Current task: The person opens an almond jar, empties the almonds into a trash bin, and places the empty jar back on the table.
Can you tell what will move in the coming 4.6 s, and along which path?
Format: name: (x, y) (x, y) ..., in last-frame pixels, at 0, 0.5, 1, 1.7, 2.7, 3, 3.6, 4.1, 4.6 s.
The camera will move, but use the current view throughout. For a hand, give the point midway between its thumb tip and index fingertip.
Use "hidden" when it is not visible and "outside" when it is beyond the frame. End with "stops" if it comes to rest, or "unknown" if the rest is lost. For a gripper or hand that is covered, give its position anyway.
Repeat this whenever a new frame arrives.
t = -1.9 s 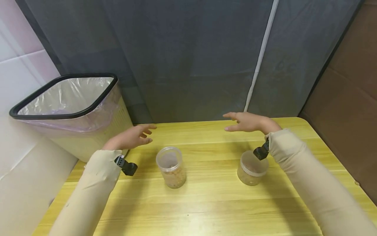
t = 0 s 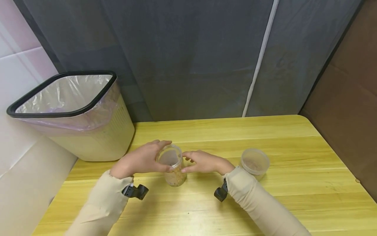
clear almond jar with white label: (173, 167) (174, 167) (182, 162) (193, 160) (198, 158) (197, 156) (200, 156) stops
clear round jar lid: (170, 155) (171, 156) (172, 153) (178, 153) (180, 153) (180, 151) stops
left hand: (164, 155) (167, 157) (167, 153) (172, 152) (173, 150) (173, 148) (176, 149) (175, 143) (179, 150)
right hand: (172, 162) (172, 163) (175, 157) (181, 159) (186, 157) (187, 155) (189, 156) stops

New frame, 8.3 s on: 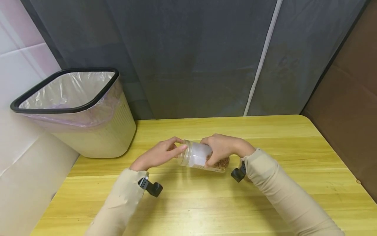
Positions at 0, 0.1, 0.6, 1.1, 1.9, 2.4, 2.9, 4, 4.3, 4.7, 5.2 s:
clear round jar lid: (184, 153) (186, 152) (184, 153) (184, 154) (185, 153) (185, 155) (185, 155) (181, 154) (176, 155) (173, 164) (169, 170)
left hand: (178, 144) (179, 142) (181, 153) (179, 148) (183, 153) (180, 146) (182, 155) (175, 147) (170, 152) (166, 161) (162, 167)

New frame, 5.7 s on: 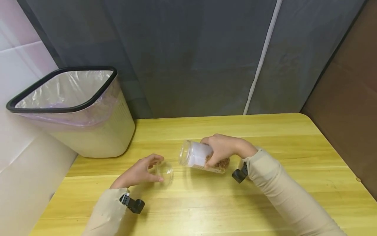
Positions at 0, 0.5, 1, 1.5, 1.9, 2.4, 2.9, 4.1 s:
clear almond jar with white label: (204, 156) (204, 155) (204, 152) (204, 150) (206, 146) (207, 138) (205, 128) (189, 94)
left hand: (156, 168) (152, 169) (153, 173) (152, 175) (153, 175) (148, 166) (138, 153) (107, 124)
right hand: (195, 156) (194, 154) (195, 152) (195, 150) (196, 147) (197, 139) (196, 130) (179, 95)

